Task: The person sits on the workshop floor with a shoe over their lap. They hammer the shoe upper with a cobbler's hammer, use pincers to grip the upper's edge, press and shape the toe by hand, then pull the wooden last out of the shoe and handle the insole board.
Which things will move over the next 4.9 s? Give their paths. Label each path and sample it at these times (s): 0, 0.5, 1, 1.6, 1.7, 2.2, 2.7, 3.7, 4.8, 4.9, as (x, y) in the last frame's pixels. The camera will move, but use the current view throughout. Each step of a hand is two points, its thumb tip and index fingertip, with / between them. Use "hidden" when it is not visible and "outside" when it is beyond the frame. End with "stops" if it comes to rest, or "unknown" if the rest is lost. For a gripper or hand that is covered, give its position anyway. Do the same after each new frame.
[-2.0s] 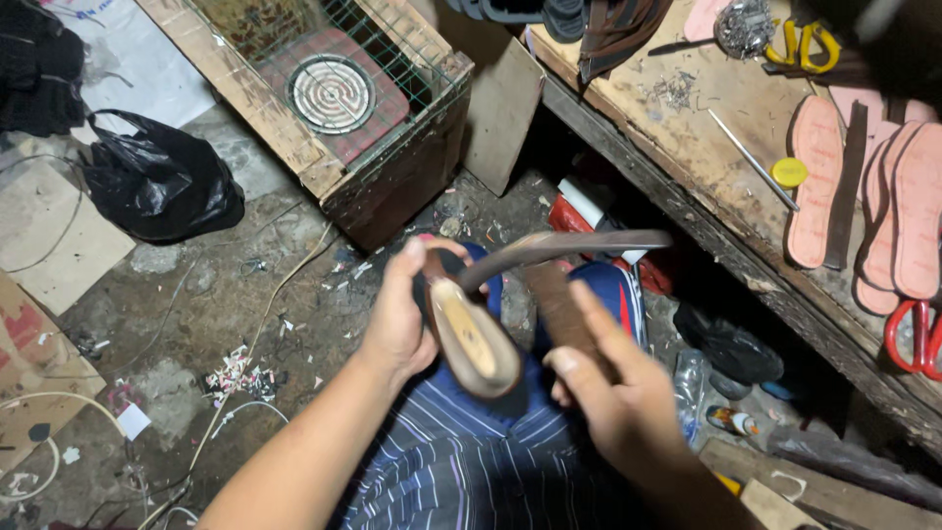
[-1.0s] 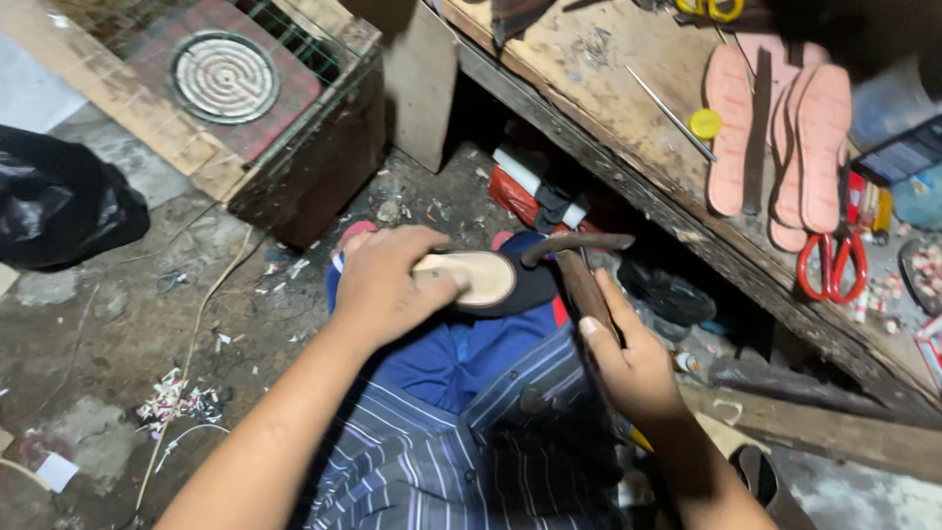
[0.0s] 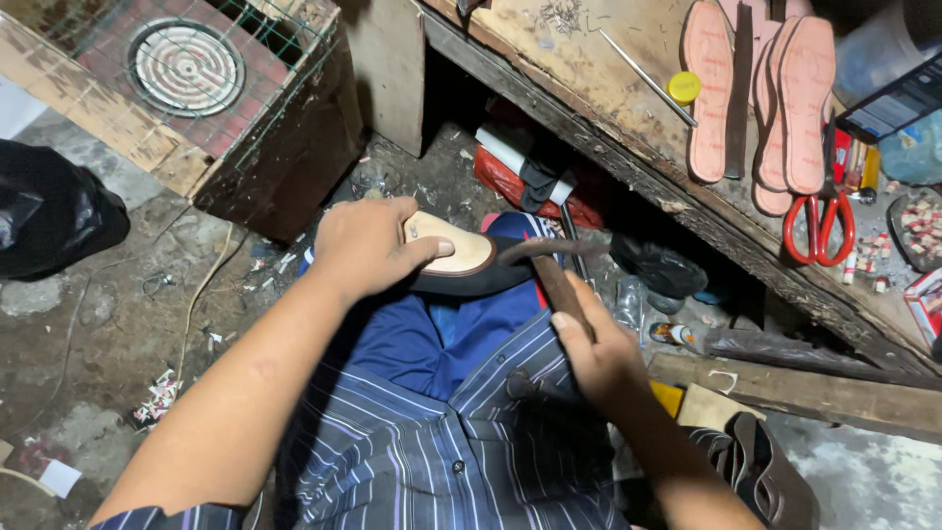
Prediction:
black shoe on a wooden last: (453, 256) (453, 250) (459, 251) (468, 265) (467, 266) (463, 265) (469, 273) (459, 290) (473, 241) (469, 240)
cobbler's hammer with wooden handle: (559, 290) (555, 305) (584, 291) (627, 294) (602, 290) (591, 288) (582, 257) (568, 242) (590, 261) (605, 246)
left hand: (447, 248)/(408, 234) (455, 239)/(416, 223) (454, 246)/(413, 232) (460, 279)/(422, 261) (461, 282)/(427, 258) (452, 281)/(424, 256) (455, 307)/(441, 257) (434, 329)/(444, 264) (474, 224)/(427, 216) (469, 211)/(422, 209)
right hand: (560, 324)/(572, 278) (553, 327)/(567, 289) (575, 310)/(584, 276) (614, 317)/(613, 286) (602, 316)/(607, 281) (591, 310)/(597, 273) (582, 300)/(589, 257) (597, 312)/(602, 257) (571, 311)/(587, 266) (577, 305)/(593, 259)

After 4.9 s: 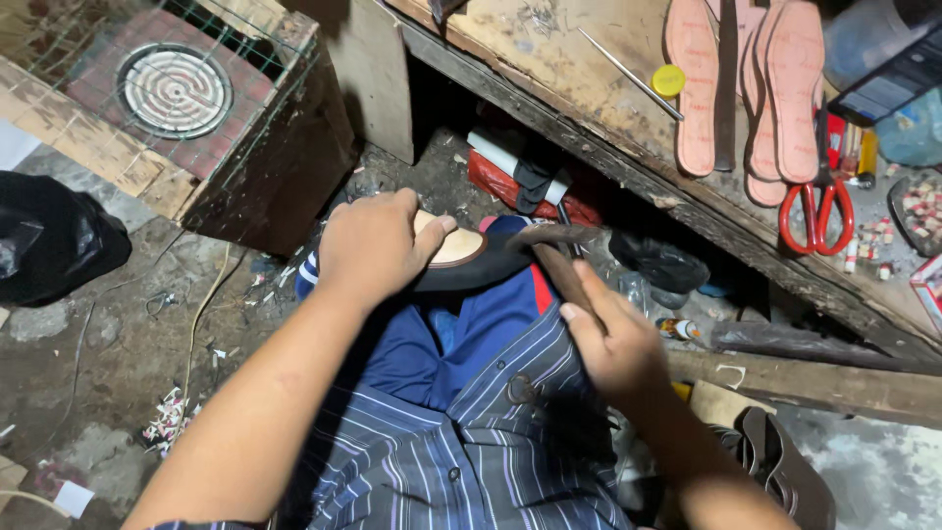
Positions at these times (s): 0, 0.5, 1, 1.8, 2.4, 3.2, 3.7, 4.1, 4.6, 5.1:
black shoe on a wooden last: (453, 253) (444, 249) (450, 246) (437, 279) (243, 306) (273, 287) (298, 299) (305, 294) (314, 286) (227, 262)
cobbler's hammer with wooden handle: (561, 272) (535, 298) (620, 279) (780, 134) (777, 153) stops
pincers with gray handles: (548, 403) (548, 403) (548, 403) (548, 403) (557, 378) (356, 369) (371, 386) (380, 372) (386, 345) (417, 372)
left hand: (452, 225)/(405, 224) (450, 212)/(417, 208) (452, 214)/(417, 217) (414, 299)/(407, 260) (85, 218)/(214, 212) (210, 246)/(307, 234) (253, 278)/(333, 264) (267, 269)/(336, 259) (280, 265)/(336, 256) (137, 196)/(230, 189)
right hand: (566, 314)/(580, 266) (539, 333)/(546, 304) (607, 313)/(609, 280) (779, 173)/(812, 140) (545, 400)/(554, 373) (334, 382)/(306, 363) (349, 394)/(320, 395) (360, 382)/(333, 378) (350, 355)/(339, 369) (372, 399)/(376, 409)

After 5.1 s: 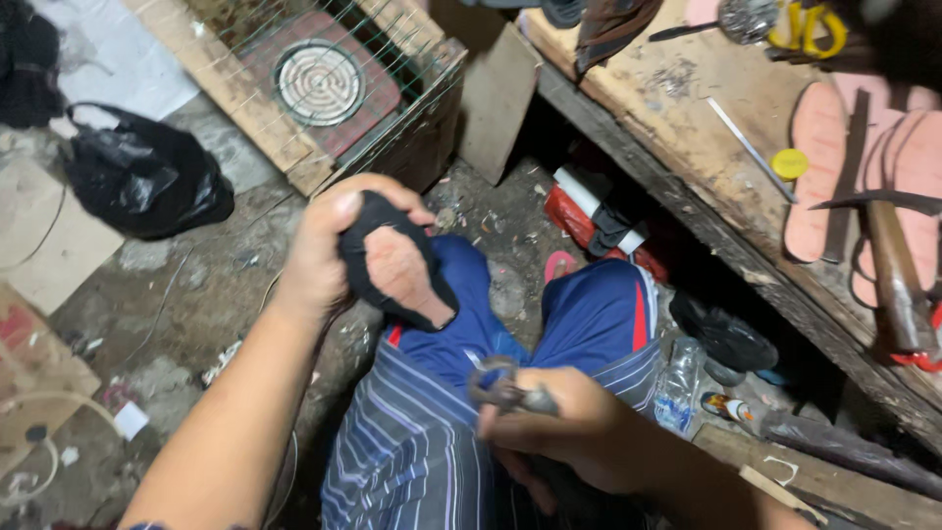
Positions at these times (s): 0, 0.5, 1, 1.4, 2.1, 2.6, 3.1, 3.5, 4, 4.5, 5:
black shoe on a wooden last: (397, 265) (392, 245) (445, 309) (442, 320) (437, 314) (441, 315) (445, 306) (449, 313) stops
pincers with gray handles: (518, 397) (736, 142) (726, 149) stops
black and brown leather strap: hidden hidden hidden hidden hidden hidden hidden outside (642, 145) (638, 257) (515, 208)
bunch of brown leather straps: (611, 29) (611, 29) (611, 29) (611, 29) outside outside outside outside (608, 10) (631, 21) (617, 36)
left hand: (360, 202)/(415, 205) (391, 230)/(386, 201) (388, 216)/(426, 190) (441, 233)/(449, 220) (446, 234)/(447, 218) (456, 236)/(442, 212) (484, 199)/(470, 164) (593, 53)/(604, 79) (582, 18)/(584, 38) (609, 35)/(565, 27) (532, 200)/(543, 190)
right hand: (501, 416)/(493, 424) (726, 167)/(760, 119) (537, 283)/(504, 263) (469, 389)/(472, 317) (592, 27)/(603, 26) (617, 34)/(612, 21) (599, 50)/(608, 30) (601, 62)/(653, 12) (533, 284)/(535, 293) (636, 331)/(627, 318) (573, 292)/(575, 257)

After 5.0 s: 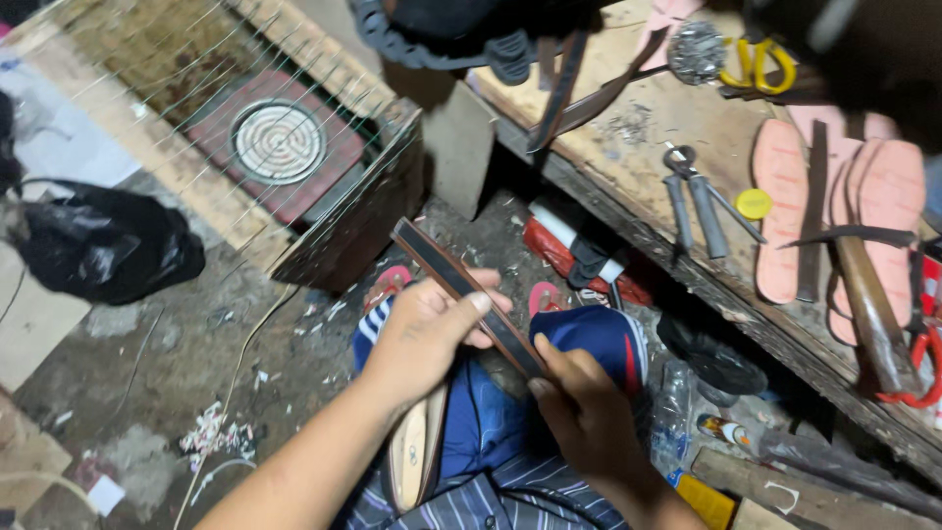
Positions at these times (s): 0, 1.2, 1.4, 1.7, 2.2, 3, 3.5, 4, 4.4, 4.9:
black shoe on a wooden last: (417, 434) (417, 434) (417, 434) (417, 434) (417, 434) (417, 434) (417, 409) (467, 421) (481, 423) (509, 450)
black and brown leather strap: (471, 299) (254, 149) (259, 146) (239, 160) (113, 247) (443, 396) (411, 396) (461, 457) (475, 456) (496, 505)
left hand: (486, 297)/(499, 279) (220, 134)/(249, 141) (241, 130)/(254, 130) (157, 138)/(170, 123) (84, 232)/(101, 223) (333, 412)/(333, 421) (368, 415)/(364, 421) (401, 449)/(394, 450) (420, 454)/(416, 452) (452, 478)/(517, 473)
right hand: (540, 384)/(539, 345) (573, 342)/(578, 333) (575, 341)/(581, 334) (572, 338)/(577, 330) (565, 341)/(571, 334) (520, 383)/(516, 370) (452, 425)/(433, 426) (513, 457)/(500, 461) (529, 462)/(513, 463) (538, 470)/(514, 444)

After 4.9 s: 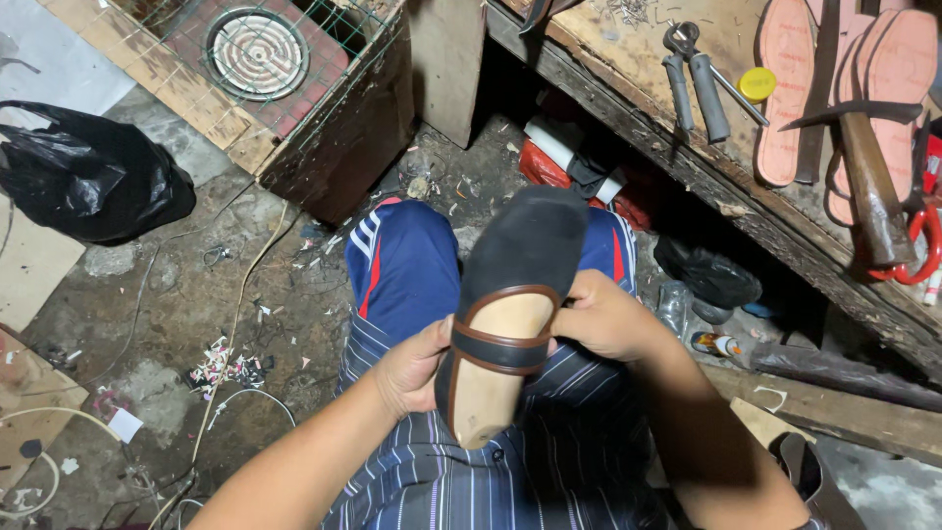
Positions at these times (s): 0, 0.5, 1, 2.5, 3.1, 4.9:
black shoe on a wooden last: (511, 315) (493, 258) (484, 265) (477, 257) (477, 264) (397, 256)
black and brown leather strap: (499, 350) (470, 268) (481, 276) (471, 261) (478, 265) (452, 258)
left hand: (456, 317)/(518, 321) (474, 291)/(458, 199) (483, 299)/(466, 204) (481, 283)/(473, 222) (485, 282)/(474, 223) (441, 286)/(439, 228)
right hand: (538, 323)/(515, 301) (521, 338)/(509, 321) (495, 230)/(492, 220) (493, 278)/(498, 257) (496, 235)/(491, 219) unknown

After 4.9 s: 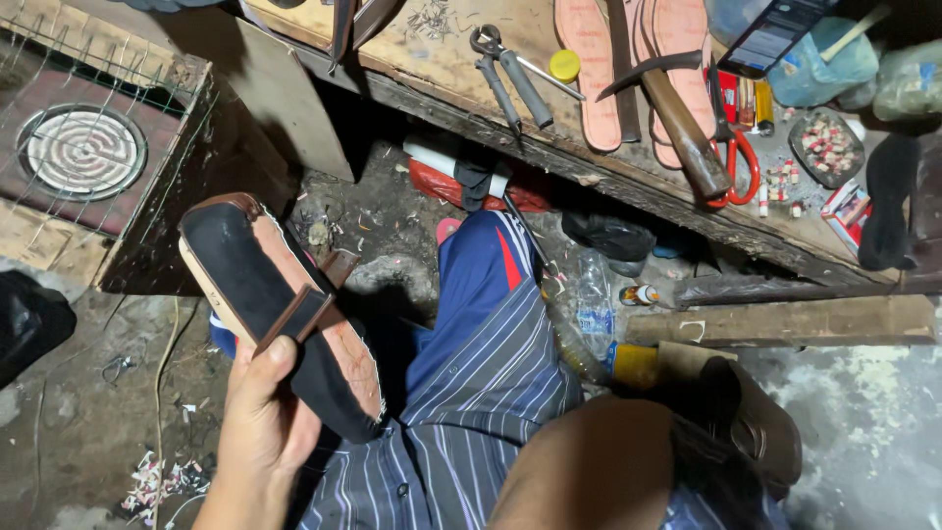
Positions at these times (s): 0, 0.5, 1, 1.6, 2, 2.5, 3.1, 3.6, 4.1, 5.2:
black shoe on a wooden last: (283, 317) (307, 319) (287, 308) (237, 318) (235, 318) (260, 324) (264, 335) (252, 323) (253, 321) (249, 310)
black and brown leather strap: (299, 314) (326, 322) (306, 315) (251, 320) (254, 317) (276, 298) (281, 306) (283, 304) (286, 305) (276, 307)
red-handled scissors: (733, 155) (733, 155) (733, 155) (729, 142) (769, 142) (426, 324) (394, 312) (377, 335) (375, 332) hidden
left hand: (285, 348)/(283, 287) (307, 349)/(318, 292) (288, 346)/(295, 285) (228, 349)/(251, 294) (219, 352)/(253, 294) (242, 339)/(273, 289) (250, 346)/(273, 300) (268, 329)/(261, 289) (276, 329)/(261, 288) (259, 337)/(262, 285)

